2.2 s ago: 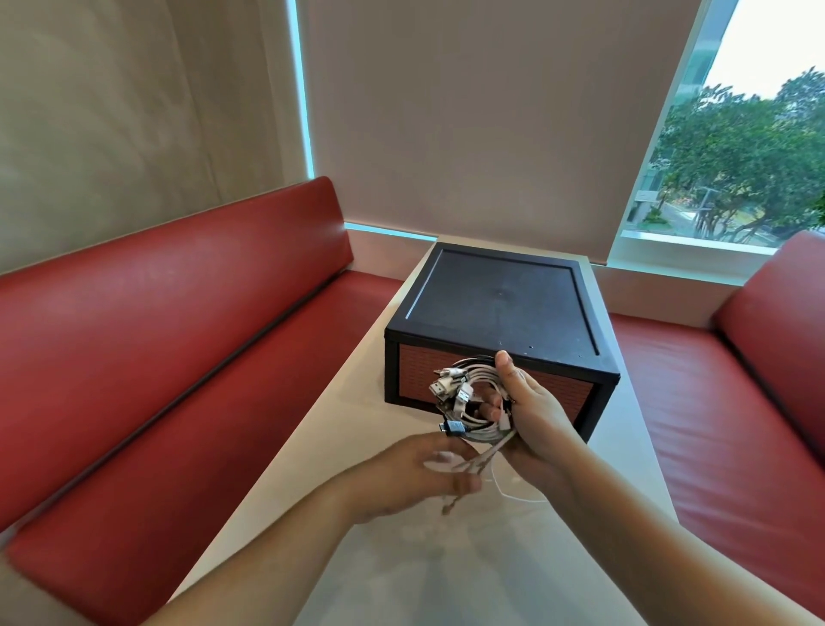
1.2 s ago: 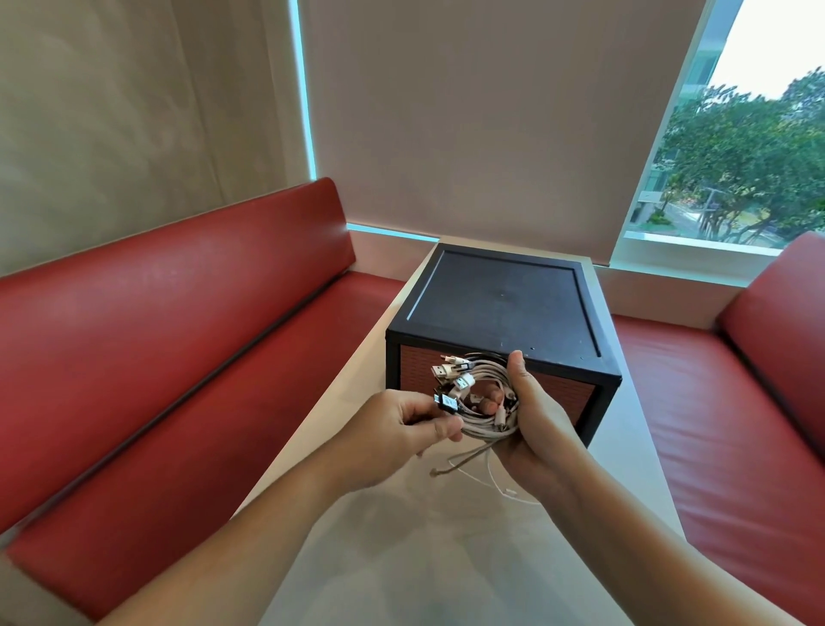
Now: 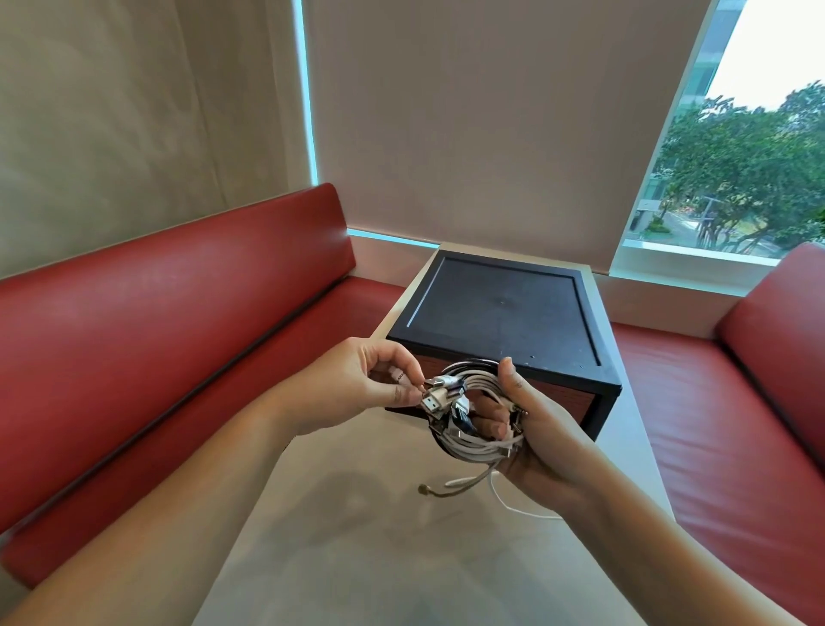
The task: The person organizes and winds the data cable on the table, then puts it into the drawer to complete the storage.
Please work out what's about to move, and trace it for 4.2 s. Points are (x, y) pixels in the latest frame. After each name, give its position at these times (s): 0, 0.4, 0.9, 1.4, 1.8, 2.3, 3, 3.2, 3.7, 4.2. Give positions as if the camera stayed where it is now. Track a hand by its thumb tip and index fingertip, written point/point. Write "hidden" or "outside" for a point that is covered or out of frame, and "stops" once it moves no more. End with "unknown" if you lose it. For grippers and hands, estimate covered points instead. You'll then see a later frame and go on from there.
coiled bundle of white and black data cables: (473, 412) (466, 407) (458, 410) (453, 415) (450, 423) (452, 427) (446, 434) (436, 424) (418, 419) (410, 405)
left hand: (422, 401)/(424, 386) (424, 372)/(429, 340) (423, 369)/(438, 367) (428, 369)/(430, 373) (447, 362)/(471, 400) (463, 378)/(476, 412) (458, 389)/(465, 412) (442, 379)/(431, 412) (432, 379)/(412, 404) (422, 368)/(408, 398)
right hand: (497, 355)/(485, 395) (490, 353)/(475, 386) (477, 356)/(446, 367) (468, 360)/(445, 373) (446, 370)/(430, 379) (462, 336)/(430, 369) (467, 345)/(438, 373) (467, 376)/(456, 405) (482, 385)/(479, 385) (503, 416)/(511, 446)

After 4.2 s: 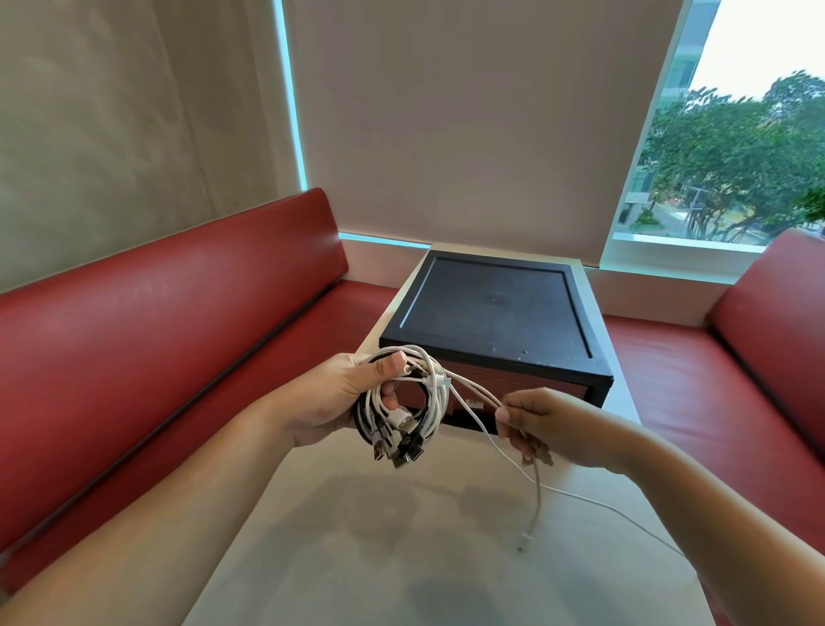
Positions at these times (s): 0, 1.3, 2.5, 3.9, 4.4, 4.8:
coiled bundle of white and black data cables: (402, 404) (406, 397) (422, 369) (450, 368) (449, 367) (437, 381)
left hand: (411, 366)/(400, 397) (401, 357)/(394, 389) (396, 333)/(424, 349) (444, 393)/(459, 365) (454, 370)/(463, 355) (429, 387)/(445, 379)
right hand: (495, 411)/(504, 441) (491, 432)/(488, 427) (446, 411)/(437, 403) (459, 399)/(466, 348) (450, 406)/(462, 357) (508, 358)/(496, 334)

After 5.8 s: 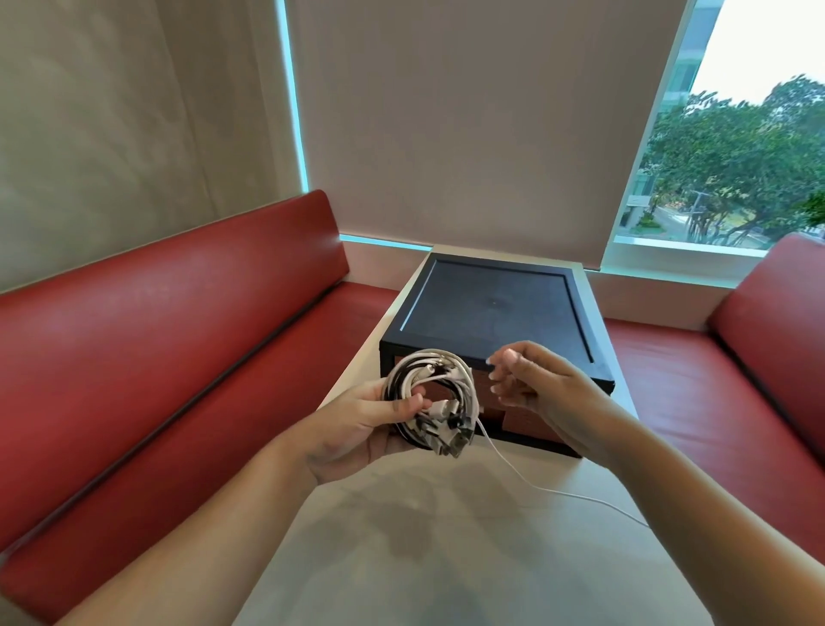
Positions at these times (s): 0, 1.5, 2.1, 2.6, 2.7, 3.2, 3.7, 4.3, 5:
coiled bundle of white and black data cables: (433, 401) (418, 384) (470, 443) (472, 453) (471, 453) (459, 447) (451, 432) (468, 463) (436, 404)
left hand: (423, 406)/(442, 400) (418, 378)/(430, 374) (469, 436)/(477, 417) (472, 443)/(484, 421) (470, 444)/(482, 422) (460, 440)/(471, 422) (452, 425)/(466, 405) (462, 461)/(485, 422) (426, 404)/(454, 408)
right hand: (495, 358)/(484, 365) (480, 490)/(472, 480) (450, 409)/(460, 397) (447, 397)/(451, 352) (462, 382)/(448, 369) (467, 405)/(467, 403) (477, 430)/(468, 434) (473, 404)/(453, 429) (461, 432)/(467, 401)

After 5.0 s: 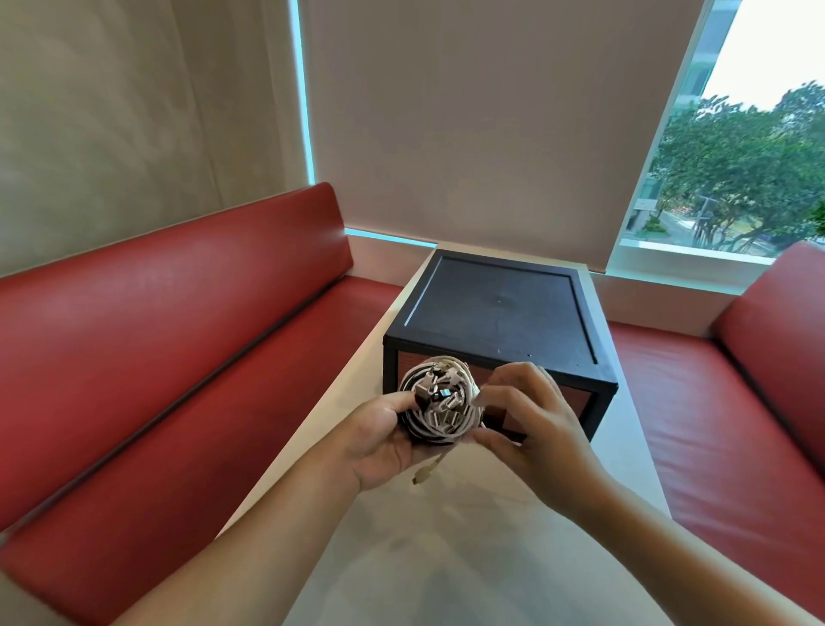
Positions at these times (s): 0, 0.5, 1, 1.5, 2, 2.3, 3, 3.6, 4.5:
coiled bundle of white and black data cables: (440, 400) (441, 389) (457, 389) (464, 403) (459, 461) (452, 450) (462, 462) (446, 432) (461, 452)
left hand: (429, 400)/(458, 405) (436, 391)/(464, 386) (454, 391)/(459, 372) (463, 410)/(473, 391) (452, 458)/(473, 430) (443, 453)/(464, 433) (454, 457)/(475, 423) (433, 433)/(456, 414) (455, 449)/(470, 416)
right hand: (464, 428)/(472, 398) (453, 423)/(450, 412) (446, 433)/(481, 337) (447, 463)/(464, 351) (484, 396)/(491, 419) (484, 392)/(484, 400) (514, 350)/(503, 355) (484, 412)/(477, 417) (476, 460)/(467, 393)

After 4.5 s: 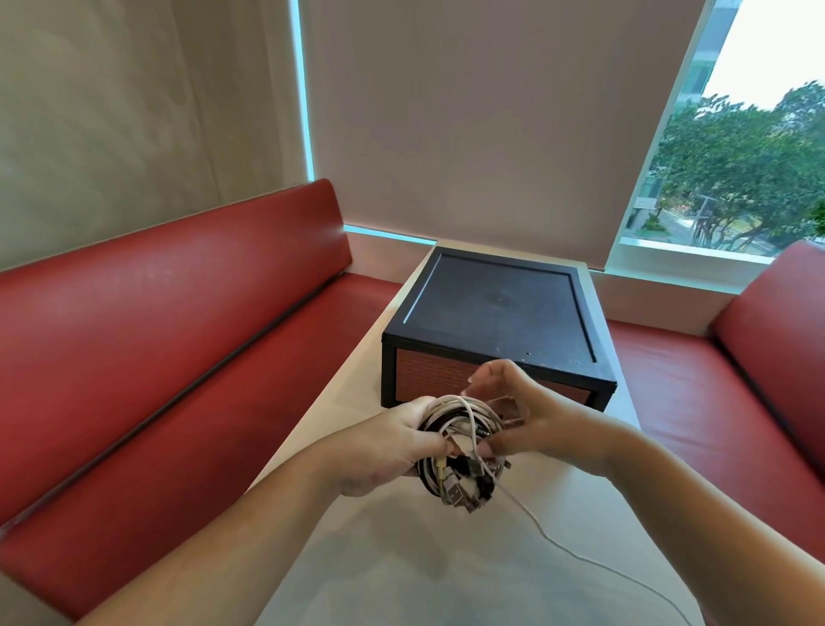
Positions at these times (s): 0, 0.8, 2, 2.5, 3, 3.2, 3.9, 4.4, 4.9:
coiled bundle of white and black data cables: (460, 450) (468, 458) (447, 471) (430, 482) (388, 500) (358, 498) (336, 472) (344, 461) (338, 468)
left hand: (454, 447)/(469, 414) (462, 451)/(479, 426) (448, 466)/(458, 437) (428, 478)/(445, 457) (387, 492)/(398, 481) (359, 487)/(367, 477) (339, 467)/(337, 455) (337, 459)/(365, 443) (330, 462)/(362, 450)
right hand: (475, 458)/(466, 392) (460, 443)/(470, 407) (472, 413)/(444, 400) (518, 421)/(505, 368) (536, 363)/(538, 369) (516, 414)/(532, 381) (529, 439)/(510, 399) (529, 496)/(537, 476) (543, 487)/(553, 502)

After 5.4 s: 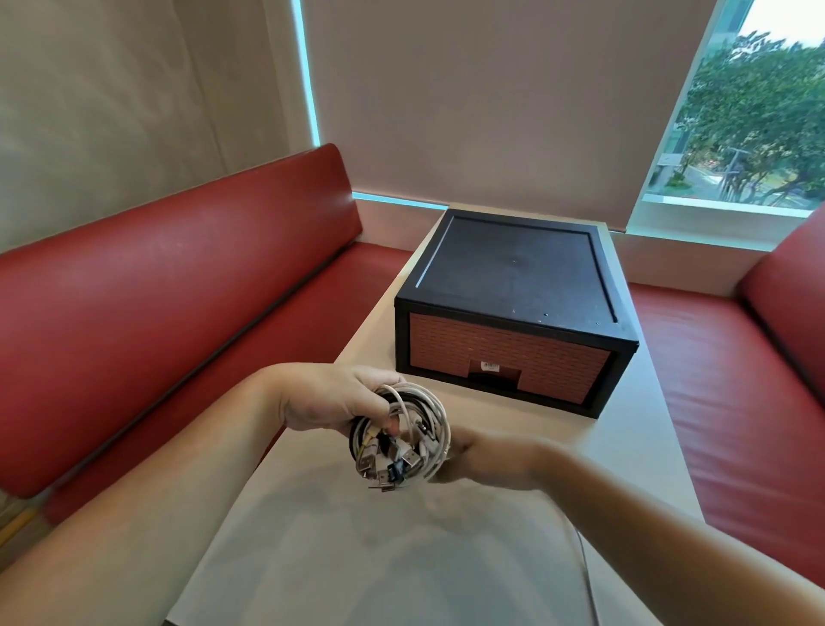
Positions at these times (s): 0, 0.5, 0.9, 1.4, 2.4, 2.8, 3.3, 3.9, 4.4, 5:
coiled bundle of white and black data cables: (400, 435) (404, 444) (406, 419) (415, 406) (449, 424) (452, 421) (452, 423) (448, 418) (443, 426) (454, 431)
left hand: (394, 429)/(424, 411) (393, 438)/(414, 427) (399, 414)/(407, 393) (410, 400)/(411, 379) (449, 411)/(450, 391) (449, 403)/(450, 386) (455, 414)/(455, 389) (458, 418)/(450, 382) (447, 428)/(459, 401) (478, 427)/(479, 412)
right hand: (430, 481)/(396, 461) (453, 382)/(458, 405) (448, 388)/(453, 416) (438, 407)/(439, 415) (437, 415)/(447, 379) (441, 397)/(444, 378) (443, 413)/(458, 381) (439, 405)/(451, 377) (463, 377)/(441, 387) (460, 427)/(442, 426)

